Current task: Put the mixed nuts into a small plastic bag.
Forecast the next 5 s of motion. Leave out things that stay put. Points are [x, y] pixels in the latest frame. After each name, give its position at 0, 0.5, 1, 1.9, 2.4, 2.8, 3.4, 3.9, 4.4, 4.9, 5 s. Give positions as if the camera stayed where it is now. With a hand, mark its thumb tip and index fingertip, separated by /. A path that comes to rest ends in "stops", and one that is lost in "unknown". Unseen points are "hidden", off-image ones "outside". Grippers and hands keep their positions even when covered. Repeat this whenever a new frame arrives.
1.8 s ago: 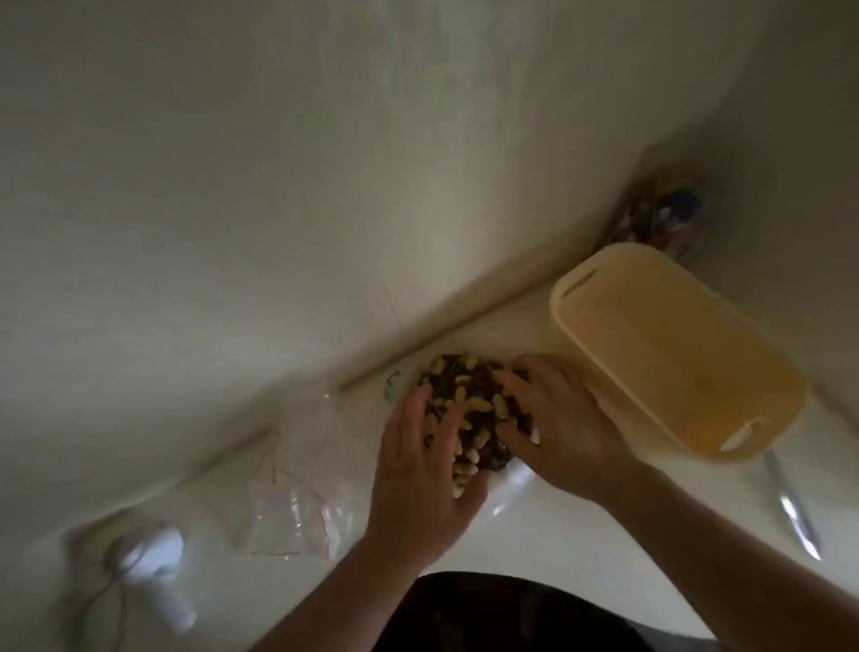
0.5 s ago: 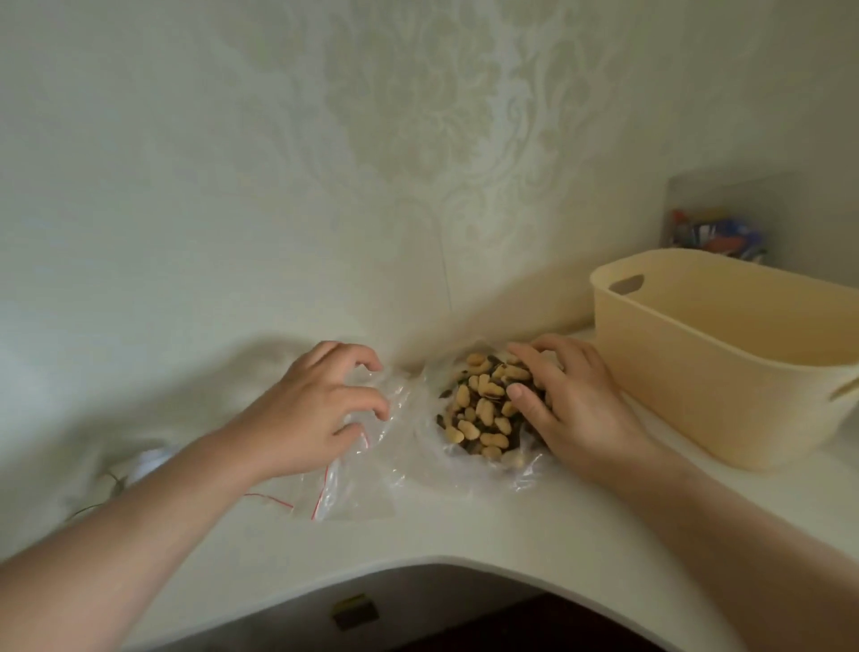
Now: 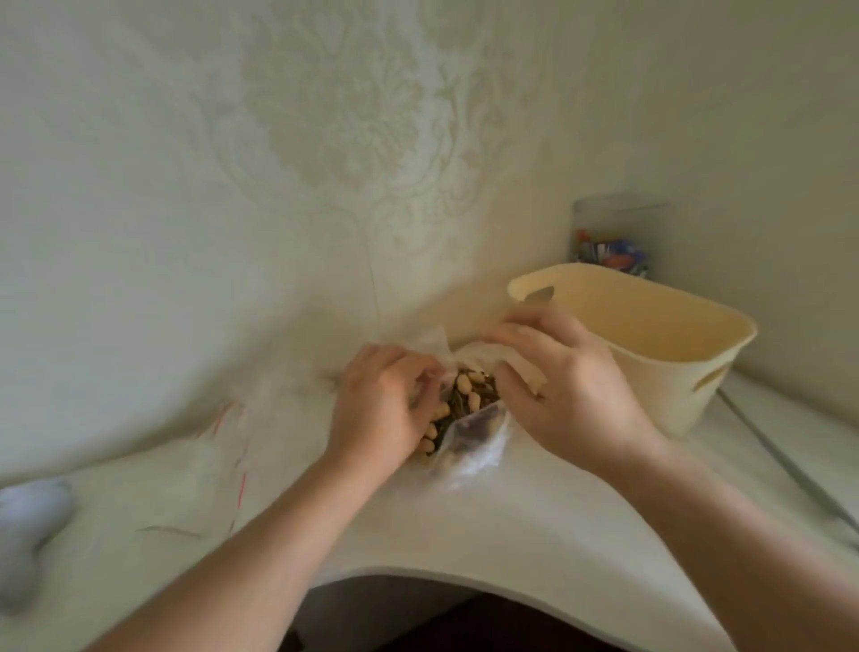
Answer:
small clear zip bag with red stripe: [427, 358] [496, 349] [591, 351] [391, 361] [393, 376] [388, 377] [379, 383] [381, 384] [388, 381] [361, 369] [362, 366]
long-handled metal ladle: [765, 444] [756, 419] [856, 445] [446, 346] [463, 369] [479, 362] [507, 288] [500, 303] [471, 315] [502, 306] [511, 299]
left hand: [433, 378]/[438, 373] [504, 380]/[508, 373] [593, 387]/[599, 373] [374, 342]/[380, 322] [428, 407]/[409, 334] [415, 404]/[408, 348] [407, 405]/[399, 353] [414, 406]/[403, 349] [419, 402]/[405, 356] [385, 386]/[390, 351] [389, 382]/[387, 346]
right hand: [504, 362]/[492, 332] [736, 425]/[746, 410] [853, 391]/[805, 375] [413, 343]/[423, 335] [408, 361]/[421, 352] [423, 351]/[423, 343] [477, 307]/[465, 319] [485, 315]/[484, 339] [457, 322]/[461, 371] [502, 306]/[484, 338] [509, 298]/[490, 330]

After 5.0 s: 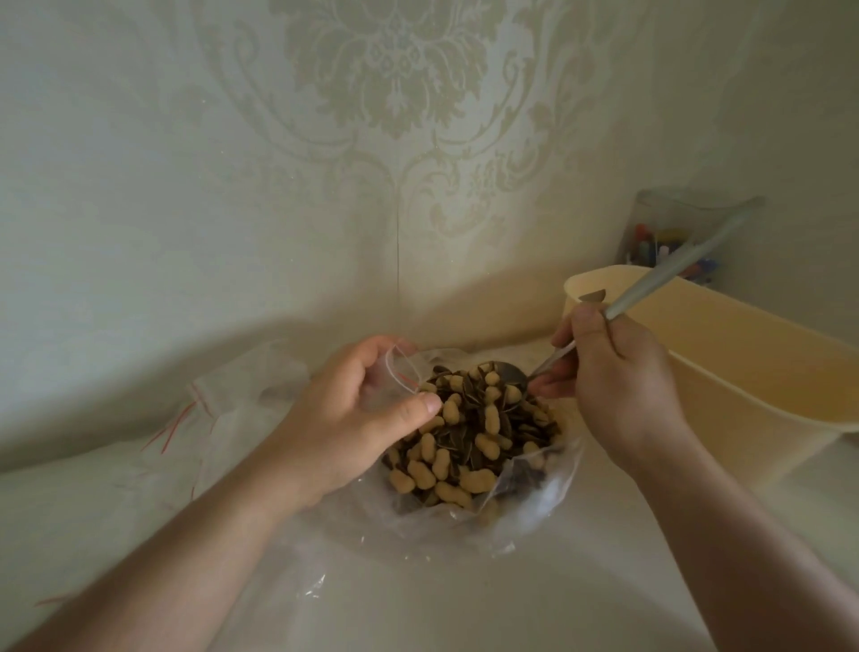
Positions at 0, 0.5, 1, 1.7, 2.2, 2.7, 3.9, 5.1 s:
small clear zip bag with red stripe: [391, 378] [431, 394] [431, 398] [418, 384] [402, 373] [419, 409] [416, 412] [390, 416]
long-handled metal ladle: [611, 312] [617, 291] [563, 309] [560, 356] [618, 308] [522, 374] [550, 334] [576, 332]
left hand: [432, 408]/[421, 352] [477, 420]/[446, 359] [477, 417]/[455, 380] [463, 401]/[444, 378] [447, 387]/[414, 319] [450, 439]/[451, 376] [458, 442]/[458, 366] [415, 440]/[417, 391]
right hand: [588, 306]/[556, 344] [584, 278]/[551, 323] [513, 317]/[505, 345] [496, 332]/[489, 338] [568, 302]/[541, 330] [499, 365]/[483, 367] [517, 336]/[503, 370] [550, 327]/[522, 359]

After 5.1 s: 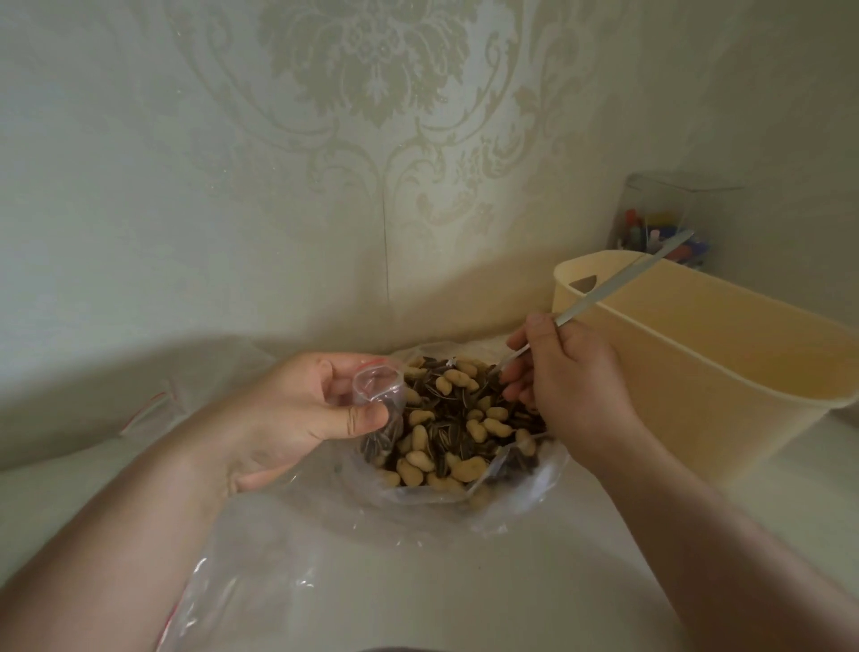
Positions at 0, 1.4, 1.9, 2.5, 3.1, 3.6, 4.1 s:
small clear zip bag with red stripe: [378, 406] [414, 383] [411, 384] [407, 380] [391, 375] [387, 375] [445, 374]
long-handled metal ladle: [565, 317] [539, 351] [544, 361] [550, 373] [563, 331] [510, 439] [516, 476]
left hand: [403, 428]/[407, 381] [462, 394]/[448, 369] [459, 395]/[447, 369] [443, 395]/[431, 357] [420, 379]/[405, 314] [379, 351]/[383, 348] [425, 345]/[413, 313]
right hand: [538, 313]/[512, 346] [480, 348]/[480, 353] unknown

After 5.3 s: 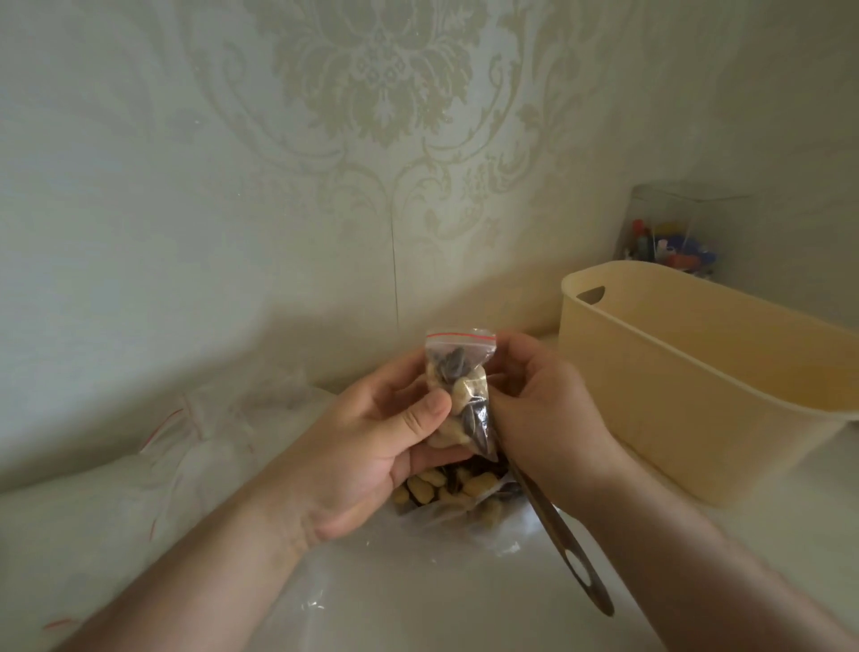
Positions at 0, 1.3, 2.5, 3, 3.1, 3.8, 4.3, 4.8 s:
small clear zip bag with red stripe: [460, 391] [442, 394] [453, 410] [443, 427] [451, 417] [449, 385] [441, 383] [435, 387]
left hand: [450, 398]/[472, 354] [443, 406]/[456, 370] [430, 383]/[449, 375] [448, 370]/[452, 380] [440, 378]/[449, 377] [448, 402]/[449, 369] [455, 431]/[450, 363] [468, 411]/[462, 364]
right hand: [462, 384]/[456, 353] [466, 399]/[446, 361] [468, 372]/[450, 378] [453, 376]/[452, 395] [468, 366]/[465, 381] [465, 366]/[448, 357] [454, 408]/[438, 364] [446, 381]/[437, 358]

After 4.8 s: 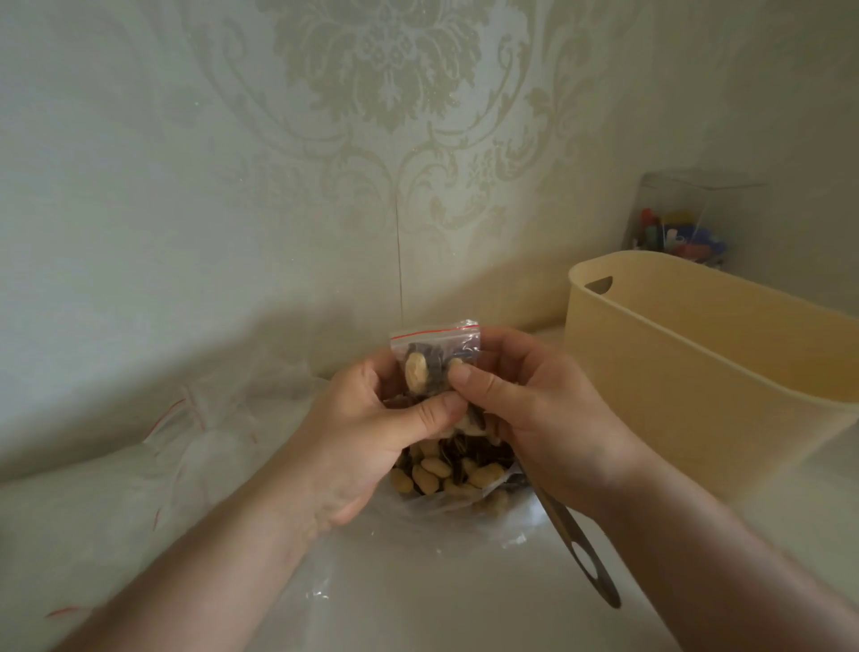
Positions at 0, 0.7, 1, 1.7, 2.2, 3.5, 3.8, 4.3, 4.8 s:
small clear zip bag with red stripe: [440, 378] [453, 398] [446, 398] [444, 398] [442, 397] [442, 399] [438, 393] [440, 397] [447, 404]
left hand: [474, 402]/[468, 354] [441, 368]/[440, 354] [424, 359]/[421, 364] [418, 355]/[433, 353] [419, 354]/[437, 356] [419, 355]/[432, 357] [414, 349]/[424, 351] [422, 355]/[435, 351] [434, 357]/[446, 359]
right hand: [452, 371]/[442, 349] [473, 358]/[460, 360] [464, 367]/[463, 353] [471, 360]/[456, 372] [473, 355]/[460, 364] [473, 354]/[467, 366] [472, 355]/[463, 364] [460, 363]/[450, 366] [457, 365]/[449, 365]

